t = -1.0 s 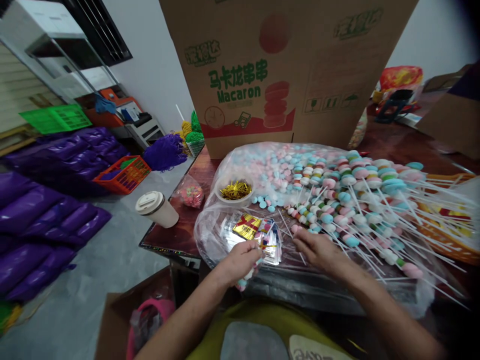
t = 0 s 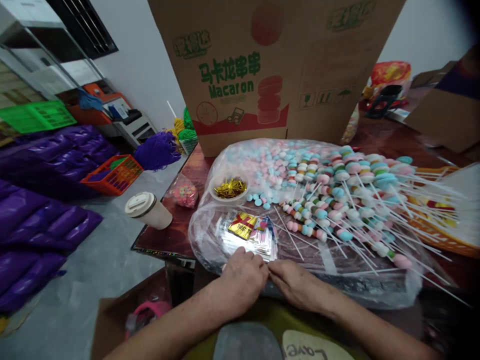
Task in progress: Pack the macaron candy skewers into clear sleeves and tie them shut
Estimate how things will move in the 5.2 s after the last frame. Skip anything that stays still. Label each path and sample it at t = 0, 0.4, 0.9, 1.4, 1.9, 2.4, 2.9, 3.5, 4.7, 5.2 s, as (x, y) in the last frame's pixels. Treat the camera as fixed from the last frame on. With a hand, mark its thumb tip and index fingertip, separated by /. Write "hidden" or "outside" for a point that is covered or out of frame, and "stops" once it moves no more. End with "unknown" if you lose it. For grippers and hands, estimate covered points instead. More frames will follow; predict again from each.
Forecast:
macaron candy skewer in clear sleeve: (239, 265) (234, 259) (238, 267) (261, 267) (262, 268) (262, 266) (264, 275) (266, 269) (261, 220) hidden
gold twist tie: hidden hidden hidden (282, 243) (277, 248) (272, 247) (274, 254) (270, 240) (261, 244) hidden
left hand: (261, 279)/(263, 282) (243, 239)/(243, 248) (250, 244)/(249, 249) (268, 242)/(269, 245) (276, 252)/(272, 259) (271, 249)/(268, 260) (276, 259)/(271, 269) (269, 240)/(266, 237) (264, 245)/(274, 249) (287, 269)/(276, 273)
right hand: (274, 275)/(272, 285) (290, 236)/(288, 243) (291, 242)/(293, 248) (282, 238)/(284, 240) (279, 251)/(279, 255) (270, 249)/(278, 263) (275, 266)/(268, 259) (278, 251)/(274, 257) (259, 248)/(263, 262) unknown

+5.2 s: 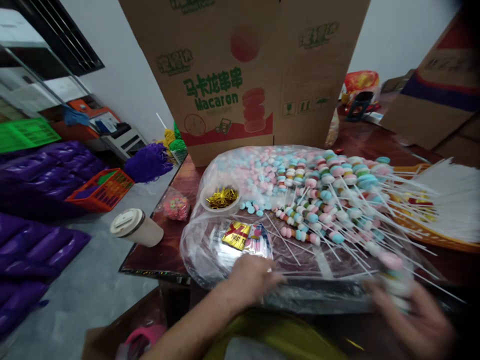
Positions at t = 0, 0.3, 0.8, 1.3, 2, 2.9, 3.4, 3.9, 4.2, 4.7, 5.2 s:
pink, white and blue candy skewer: hidden hidden hidden hidden hidden (311, 221) (281, 223) (323, 223) (348, 224) (298, 216) (324, 243)
clear printed sleeve: hidden hidden (239, 240) (251, 233) (265, 245) (260, 244) (281, 261) (276, 246) (277, 248) (278, 256) (273, 244)
left hand: (282, 279)/(271, 284) (239, 230)/(230, 220) (228, 241)/(227, 230) (253, 240)/(250, 220) (261, 255)/(256, 262) (250, 249)/(247, 255) (284, 266)/(271, 263) (260, 255)/(264, 262) (259, 258)/(266, 259) (273, 262)/(271, 266) (257, 255)/(264, 256)

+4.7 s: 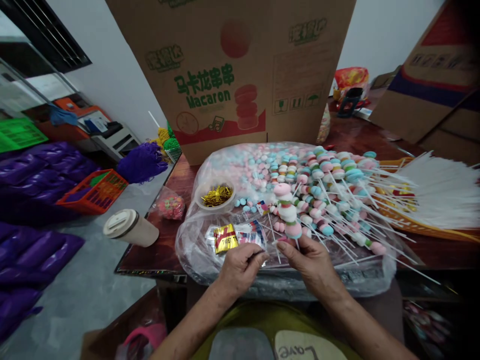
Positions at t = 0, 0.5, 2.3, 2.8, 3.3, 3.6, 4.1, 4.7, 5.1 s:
pink, white and blue candy skewer: (288, 212) (313, 237) hidden (309, 261) (295, 270) (296, 272) (283, 272) (270, 267) (275, 274)
clear printed sleeve: (270, 251) (265, 240) (283, 259) (280, 260) (280, 270) (288, 272) (279, 270) (267, 268) (274, 274)
left hand: (265, 257)/(263, 260) (249, 251)/(257, 251) (272, 261)/(269, 258) (287, 279)/(279, 258) (298, 299)/(288, 282) (297, 284)/(289, 271) (306, 292)/(306, 246) (275, 302)/(282, 284) (292, 309)/(288, 285)
right hand: (279, 242)/(281, 249) (357, 256)/(342, 248) unknown

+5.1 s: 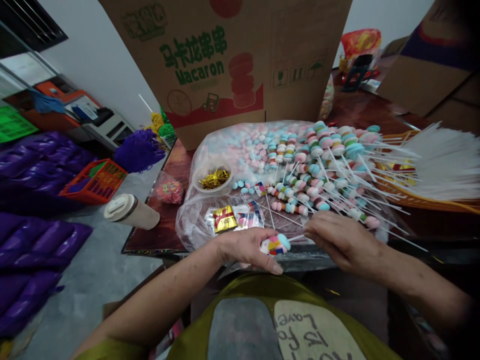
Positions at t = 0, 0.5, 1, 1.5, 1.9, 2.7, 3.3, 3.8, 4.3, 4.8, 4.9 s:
pink, white and blue candy skewer: (270, 246) (267, 239) (264, 229) (268, 232) (263, 232) (263, 248) (249, 259) (251, 250) (242, 255) (232, 271) (229, 270)
clear printed sleeve: (269, 246) (267, 239) (262, 229) (266, 232) (263, 232) (263, 248) (249, 259) (251, 250) (242, 255) (232, 271) (229, 270)
left hand: (284, 275)/(282, 256) (278, 246)/(270, 231) (266, 236)/(253, 236) (276, 243)/(270, 219) (281, 246)/(269, 225) (273, 277)/(278, 259) (284, 238)/(279, 254) (259, 215)/(274, 242) (257, 246)/(261, 252) (251, 246)/(247, 248) (251, 262)/(249, 266)
right hand: (311, 236)/(310, 244) (297, 240)/(293, 247) (315, 232)/(311, 234) (316, 224)/(322, 234) (304, 229)/(308, 240) (313, 240)/(309, 250) (294, 227)/(284, 226) (275, 216)/(269, 216) (255, 235)/(258, 243) (255, 249)/(240, 245) (254, 252)/(248, 251)

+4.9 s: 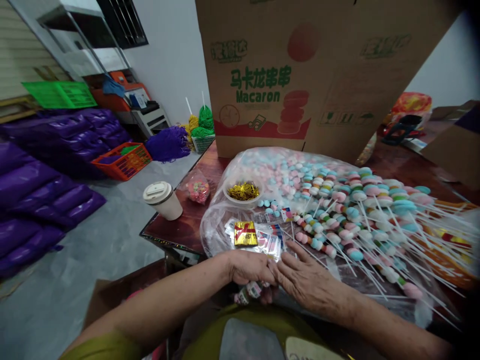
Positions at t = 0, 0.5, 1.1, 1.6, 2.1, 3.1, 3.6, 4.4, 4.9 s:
pink, white and blue candy skewer: (253, 289) (234, 263) (216, 238) (241, 218) (259, 235) (260, 228) (258, 248) (439, 287) hidden
clear printed sleeve: (253, 289) (234, 263) (216, 238) (241, 218) (259, 235) (260, 228) (258, 248) (439, 287) hidden
gold twist tie: hidden hidden hidden (248, 202) (266, 218) (277, 221) (261, 235) hidden hidden
left hand: (280, 288)/(279, 292) (241, 249)/(247, 254) (219, 224)/(222, 224) (247, 197)/(246, 198) (271, 222)/(275, 221) (263, 227)/(253, 220) (259, 231)/(271, 243) (304, 259)/(296, 257) (297, 220)/(293, 222)
right hand: (281, 278)/(272, 275) (248, 232)/(254, 246) (241, 189)/(243, 187) (248, 207)/(253, 212) (268, 218)/(278, 231) (276, 233)/(273, 242) (269, 241)/(267, 248) (374, 272)/(364, 266) unknown

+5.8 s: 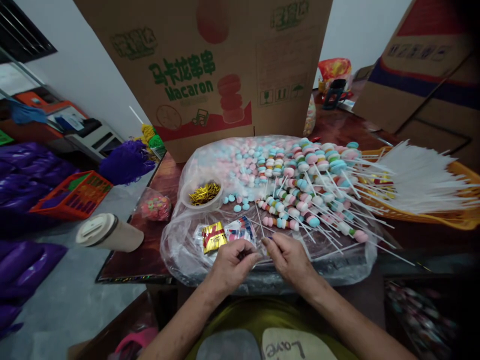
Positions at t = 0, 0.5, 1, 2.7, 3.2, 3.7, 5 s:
clear printed sleeve: (259, 250) (235, 229) (230, 232) (247, 237) (259, 245) (267, 264) (234, 283)
blue, yellow and pink candy skewer: hidden (285, 173) (278, 225) hidden hidden (270, 264) (234, 283)
left hand: (259, 256)/(258, 256) (225, 243)/(231, 237) (218, 240)/(225, 237) (238, 242)/(235, 248) (246, 246)/(247, 246) (279, 291)/(265, 271) (245, 246)/(241, 263)
right hand: (262, 239)/(274, 254) (275, 186)/(279, 200) (330, 240)/(309, 237) unknown

